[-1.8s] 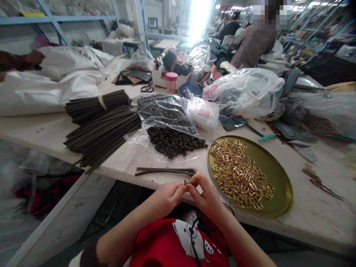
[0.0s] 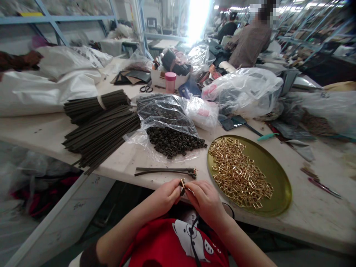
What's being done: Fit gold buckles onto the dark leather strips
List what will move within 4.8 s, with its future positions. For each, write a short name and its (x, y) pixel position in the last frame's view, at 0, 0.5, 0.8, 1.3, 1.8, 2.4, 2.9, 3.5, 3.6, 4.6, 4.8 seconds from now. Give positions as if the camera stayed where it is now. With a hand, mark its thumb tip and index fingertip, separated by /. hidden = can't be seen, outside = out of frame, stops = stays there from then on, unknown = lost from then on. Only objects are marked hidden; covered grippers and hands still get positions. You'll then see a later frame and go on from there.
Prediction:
dark leather strip: (182, 190) (182, 190) (184, 189) (182, 183) (182, 176) (180, 178) (178, 178) (179, 172) (180, 173) (175, 176) (177, 174)
gold buckle: (183, 182) (184, 182) (184, 181) (178, 182) (177, 175) hidden hidden hidden hidden (172, 177) (174, 173)
small dark leather loop: hidden hidden hidden hidden hidden hidden (188, 151) (184, 162) (184, 165) (179, 174) (183, 174)
left hand: (182, 187)/(183, 196) (182, 184)/(185, 175) (182, 185)/(187, 179) (183, 183)/(184, 189) (183, 177)/(182, 182) (180, 180)/(181, 184) (177, 180)/(178, 184) (177, 173)/(178, 178) (178, 171)/(178, 176) (178, 176)/(179, 181) (176, 176)/(178, 179)
right hand: (187, 191)/(184, 188) (189, 188)/(187, 190) (189, 186)/(185, 185) (185, 182)/(187, 184) (194, 151)/(192, 149) (189, 154)/(189, 156) (190, 152)/(188, 150) (185, 165)/(185, 161) (183, 169)/(183, 163) (181, 178)/(183, 182) (186, 173)/(187, 176)

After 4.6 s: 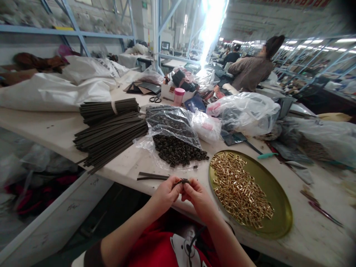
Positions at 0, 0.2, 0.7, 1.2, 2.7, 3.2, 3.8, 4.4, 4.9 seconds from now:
dark leather strip: (180, 182) (182, 181) (182, 181) (181, 181) (181, 187) (181, 186) (180, 198) (179, 200) (184, 193)
gold buckle: (177, 183) (179, 180) hidden hidden hidden hidden (183, 190) (183, 193) (187, 190)
left hand: (184, 183)/(183, 188) (181, 183)/(182, 186) (179, 183)/(181, 185) (180, 184)/(182, 187) (180, 189)/(179, 195) (179, 188)/(182, 192) (180, 196)/(184, 178) (182, 192)/(176, 177) (186, 197)/(191, 183)
right hand: (186, 185)/(187, 189) (191, 181)/(192, 184) (191, 181)/(191, 184) (192, 182)/(190, 183) (187, 185)/(187, 183) (184, 189)/(183, 188) (183, 193)/(177, 188) (184, 194)/(178, 188) (190, 189)/(188, 184)

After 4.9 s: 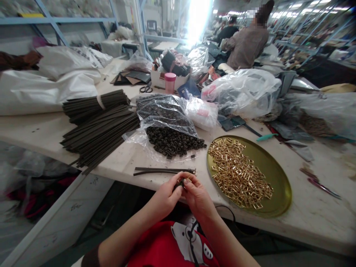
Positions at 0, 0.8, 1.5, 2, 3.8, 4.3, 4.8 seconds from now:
dark leather strip: (181, 185) (178, 191) (179, 189) (178, 192) (160, 166) stops
gold buckle: (184, 181) (191, 185) (190, 187) (186, 191) (196, 170) stops
left hand: (181, 189)/(187, 175) (180, 189)/(183, 184) (182, 192)/(185, 192) (181, 196)/(178, 207) (116, 144)/(116, 143) (117, 144)/(115, 144) (138, 164)/(136, 165)
right hand: (185, 181)/(183, 176) (184, 185)/(184, 185) (184, 187)/(184, 188) (186, 191)/(179, 191) unknown

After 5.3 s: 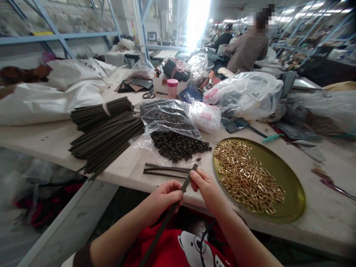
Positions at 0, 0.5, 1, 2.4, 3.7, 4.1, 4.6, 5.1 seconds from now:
dark leather strip: (179, 196) (178, 201) (182, 194) (183, 187) (186, 195) (188, 191) (188, 194) (194, 193)
left hand: (184, 194)/(181, 194) (190, 196)/(192, 190) (177, 200)/(176, 200) (190, 177)/(189, 181) (186, 198)/(186, 202) (185, 192)/(187, 194) (189, 196)/(189, 200) (198, 196)/(192, 201)
right hand: (192, 171)/(196, 184) (194, 174)/(197, 184) (209, 169)/(211, 179) (196, 170)/(197, 171) (196, 184)/(196, 179) (186, 194)/(186, 192) (191, 192)/(192, 199) (200, 189)/(202, 197)

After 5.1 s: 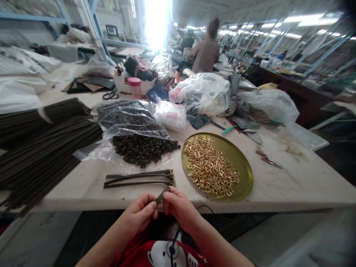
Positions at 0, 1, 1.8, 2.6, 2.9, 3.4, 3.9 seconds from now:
dark leather strip: (160, 198) (153, 186) (149, 192) (153, 191) (154, 194) (158, 194) (155, 207)
gold buckle: hidden (162, 182) (156, 187) (148, 201) (150, 203) (156, 199) (155, 201)
left hand: (162, 200)/(158, 207) (151, 192)/(152, 196) (147, 198)/(153, 197) (147, 203)/(151, 202) (152, 207)/(154, 205) (155, 200)/(152, 207) (154, 202)/(153, 206)
right hand: (165, 192)/(169, 200) (160, 188)/(165, 190) (157, 190)/(158, 182) (151, 200)/(151, 197) (150, 201)/(153, 199) (159, 196)/(159, 199) (159, 209)/(156, 210)

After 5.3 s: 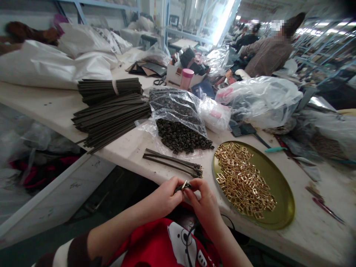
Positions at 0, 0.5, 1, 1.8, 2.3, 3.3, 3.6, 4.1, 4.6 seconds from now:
dark leather strip: (181, 188) (181, 186) (178, 186) (186, 189) (188, 182) (183, 178) (181, 179) (178, 172) (178, 171)
small dark leather loop: hidden hidden hidden hidden hidden hidden (187, 153) (186, 165) (181, 172)
left hand: (183, 193)/(189, 190) (183, 190)/(189, 188) (183, 188)/(185, 186) (184, 186)/(190, 182) (189, 182)/(187, 187) (184, 178)/(182, 183) (181, 179)/(179, 184) (177, 174)/(175, 179) (176, 172)/(175, 176)
right hand: (188, 189)/(189, 186) (189, 190)/(184, 189) (188, 192)/(183, 187) (193, 189)/(188, 188) (203, 178)/(202, 177) (188, 152)/(187, 154) (187, 155)/(186, 154) (185, 168)/(187, 164) (182, 175)/(186, 175)

